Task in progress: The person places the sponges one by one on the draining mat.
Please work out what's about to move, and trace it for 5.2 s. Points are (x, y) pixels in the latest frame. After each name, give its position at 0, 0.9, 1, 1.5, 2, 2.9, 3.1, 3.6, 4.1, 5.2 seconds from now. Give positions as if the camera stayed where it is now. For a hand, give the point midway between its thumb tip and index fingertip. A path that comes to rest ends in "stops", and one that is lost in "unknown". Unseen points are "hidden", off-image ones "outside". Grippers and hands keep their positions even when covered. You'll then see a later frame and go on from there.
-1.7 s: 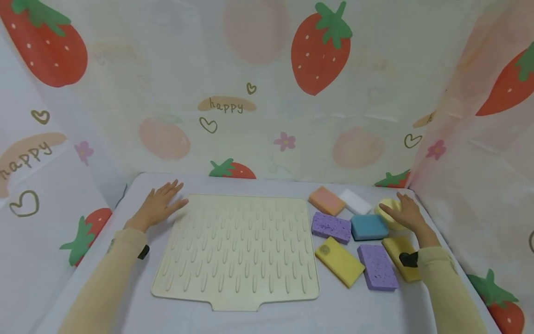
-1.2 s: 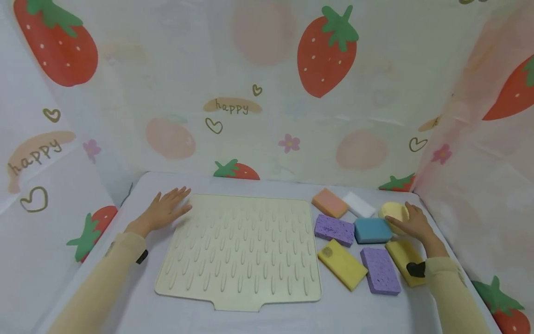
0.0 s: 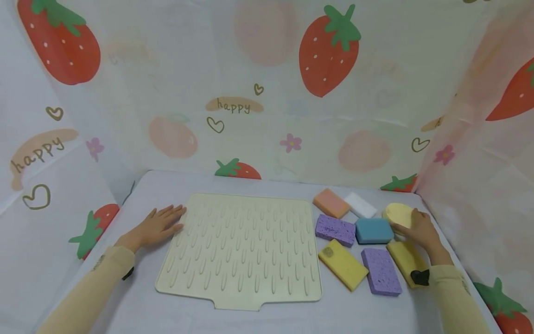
round pale yellow sponge: (398, 215) (404, 210) (403, 208) (390, 197) (369, 192) (338, 194) (333, 196) (318, 199) (306, 201) (295, 206)
right hand: (392, 213) (396, 206) (394, 205) (382, 196) (364, 189) (336, 191) (331, 192) (315, 195) (304, 196) (294, 200)

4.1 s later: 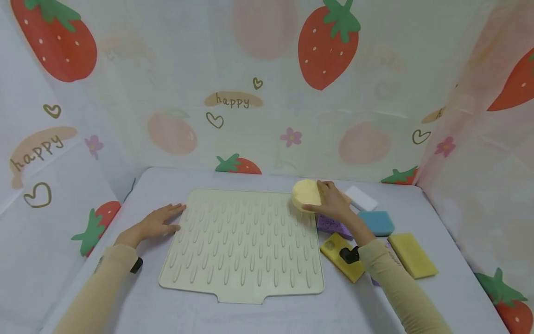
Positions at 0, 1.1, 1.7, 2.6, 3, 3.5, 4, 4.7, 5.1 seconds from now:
round pale yellow sponge: (307, 196) (296, 200) stops
right hand: (305, 191) (295, 195) (293, 196) (304, 191) (314, 189) (325, 193) (338, 198) (358, 207) (365, 215)

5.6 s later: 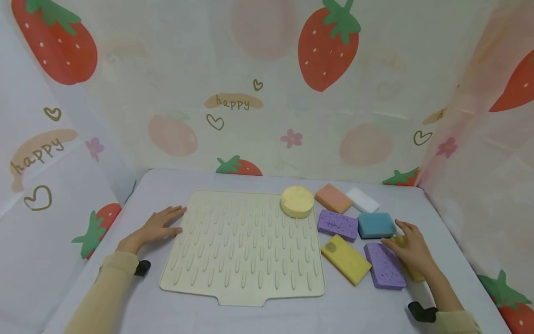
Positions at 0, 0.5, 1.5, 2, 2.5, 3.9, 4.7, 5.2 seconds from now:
yellow rectangular sponge: (413, 257) (413, 257) (412, 255) (412, 246) (416, 242) (368, 228) (338, 222) (323, 223)
right hand: (377, 225) (386, 232) (399, 242) (401, 235) (404, 232) (356, 218) (328, 217) (316, 218)

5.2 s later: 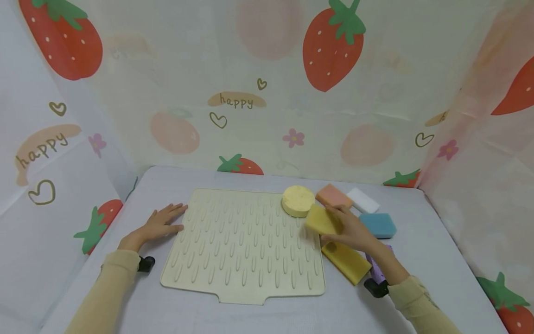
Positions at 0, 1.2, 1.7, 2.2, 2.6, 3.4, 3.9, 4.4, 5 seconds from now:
yellow rectangular sponge: (325, 223) (301, 231) (297, 230) stops
right hand: (317, 218) (293, 225) (290, 225) (287, 225) (287, 225) (293, 219) (309, 213) (327, 212) (351, 215)

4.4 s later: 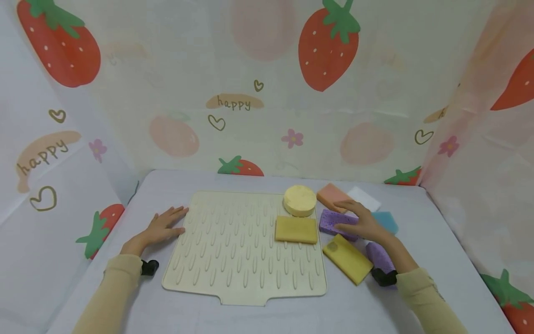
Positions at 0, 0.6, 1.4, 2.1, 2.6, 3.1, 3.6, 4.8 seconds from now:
blue sponge: (381, 224) (381, 224) (381, 224) (378, 224) (380, 224) (378, 220) (366, 219) (335, 236)
right hand: (327, 212) (352, 214) (368, 220) (369, 220) (371, 220) (370, 215) (359, 215) (329, 230)

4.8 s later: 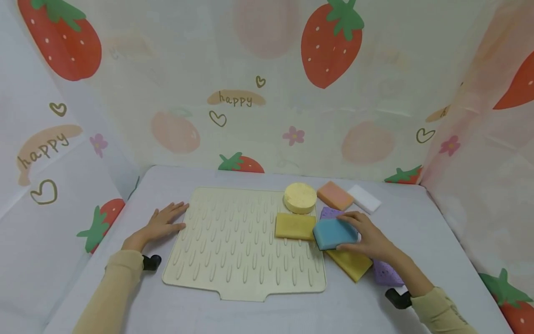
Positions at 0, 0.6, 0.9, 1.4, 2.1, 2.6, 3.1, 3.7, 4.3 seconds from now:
blue sponge: (335, 234) (321, 246) (315, 253) (311, 258) (310, 262) (303, 266) (306, 262) stops
right hand: (329, 228) (316, 239) (310, 244) (306, 248) (305, 252) stops

